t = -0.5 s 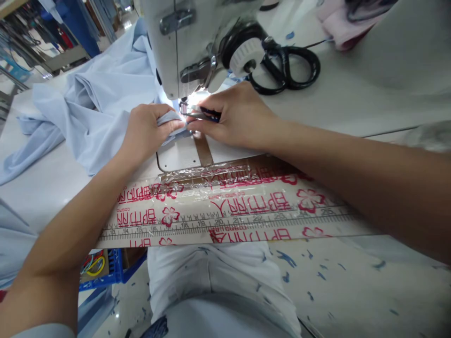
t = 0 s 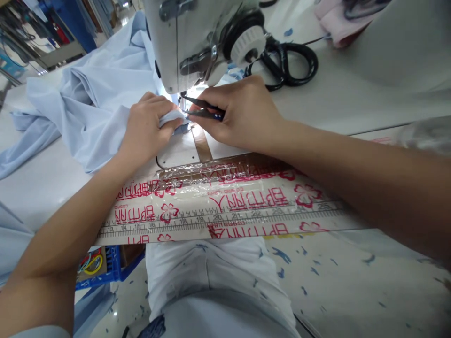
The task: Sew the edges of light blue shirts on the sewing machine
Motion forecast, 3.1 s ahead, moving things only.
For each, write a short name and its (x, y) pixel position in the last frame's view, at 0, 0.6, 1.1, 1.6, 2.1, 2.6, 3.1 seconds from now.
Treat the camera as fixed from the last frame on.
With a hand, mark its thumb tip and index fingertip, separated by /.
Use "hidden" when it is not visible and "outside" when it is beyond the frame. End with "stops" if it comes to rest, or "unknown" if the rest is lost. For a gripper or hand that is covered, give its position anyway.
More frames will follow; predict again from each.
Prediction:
light blue shirt: (95, 103) (97, 108) (96, 108) (100, 109) (103, 107) (96, 110) (87, 110)
small black thread snips: (204, 109) (209, 106) (206, 113) (204, 116) (207, 112) (204, 114) (204, 138)
left hand: (181, 123)/(176, 124) (178, 120)/(176, 124) (183, 122)/(184, 121) (182, 124)/(181, 124) (185, 115)/(175, 123) (177, 122)/(177, 123) (186, 138)/(185, 137)
right hand: (190, 120)/(189, 116) (200, 120)/(207, 113) (191, 124)/(204, 124) (199, 125)/(202, 119) (205, 118)/(199, 111) (191, 124)/(196, 118) (202, 137)/(192, 136)

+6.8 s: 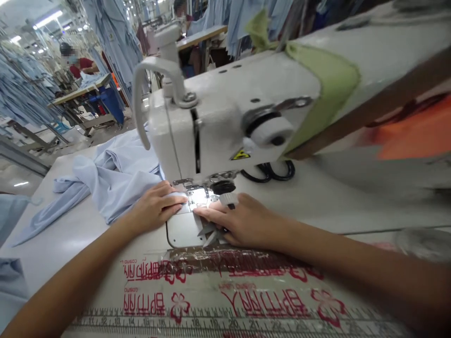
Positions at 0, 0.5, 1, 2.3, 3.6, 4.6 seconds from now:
light blue shirt: (113, 178) (116, 189) (98, 269) (98, 261) (108, 265) (99, 296)
small black thread snips: (213, 233) (206, 230) (177, 278) hidden hidden hidden
large black scissors: (268, 171) (268, 171) (268, 171) (313, 202) (197, 277) (245, 261)
left hand: (180, 204)/(187, 199) (180, 194)/(181, 192) (117, 301)/(128, 289) (141, 305)/(150, 272) (135, 280)/(148, 264) outside
right hand: (221, 224)/(196, 213) (218, 220)/(204, 213) (151, 311)/(160, 300) (305, 218)/(294, 204) (171, 304)/(168, 266) (219, 266)/(210, 238)

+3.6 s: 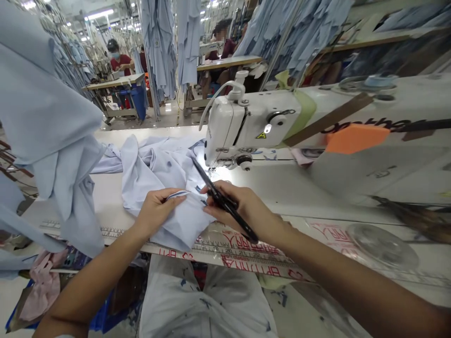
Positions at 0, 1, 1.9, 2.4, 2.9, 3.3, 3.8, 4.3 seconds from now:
light blue shirt: (166, 188) (167, 195) (167, 203) (165, 222) (166, 221) (170, 217) stops
small black thread snips: hidden hidden (218, 255) (220, 208) (223, 205) (226, 203) (229, 201) (237, 203)
large black scissors: (224, 201) (250, 207) (209, 240) (218, 207) (232, 180) (227, 183) (231, 202) (239, 197)
left hand: (185, 196)/(188, 196) (187, 240)/(196, 244) (161, 208)/(172, 201) (170, 188)/(174, 189) (187, 184)/(185, 187) (189, 179)/(195, 175) (195, 175)/(194, 174) (200, 178)/(197, 181)
right hand: (207, 210)/(205, 194) (234, 206)/(230, 193) (208, 241)/(193, 232) (204, 219)/(206, 190) (205, 190)/(210, 171) (204, 187)/(204, 175) (209, 216)/(212, 184) (235, 189)/(232, 186)

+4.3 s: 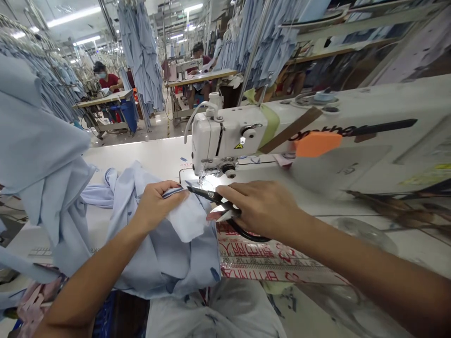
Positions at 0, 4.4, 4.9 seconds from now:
light blue shirt: hidden (134, 191) (161, 215)
small black thread snips: (225, 212) hidden (259, 252)
large black scissors: (227, 207) hidden (257, 167)
left hand: (188, 192)/(186, 195) (85, 35)/(85, 23) (155, 199)/(153, 192)

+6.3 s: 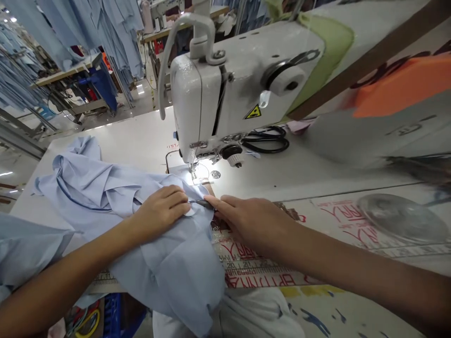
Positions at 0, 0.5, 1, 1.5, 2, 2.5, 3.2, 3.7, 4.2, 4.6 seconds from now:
small black thread snips: (206, 204) (204, 204) (204, 204) (204, 204) (223, 209) (247, 215) (231, 207) (256, 213) (235, 209) (221, 219)
left hand: (188, 209)/(192, 209) (187, 212)/(195, 206) (187, 213)/(193, 205) (187, 212)/(193, 205) (170, 231)/(180, 226) (185, 200)/(185, 178) (177, 208)/(167, 203) (206, 223)/(197, 208) (209, 217)/(215, 211) (199, 204)/(207, 205)
right hand: (229, 214)/(206, 200) (229, 211)/(204, 198) (227, 211)/(205, 198) (227, 211)/(205, 198) (231, 214)/(203, 199) (238, 213)/(239, 215) (221, 204)/(207, 202) (246, 225)/(240, 211) (241, 210)/(234, 208) (235, 222)/(227, 221)

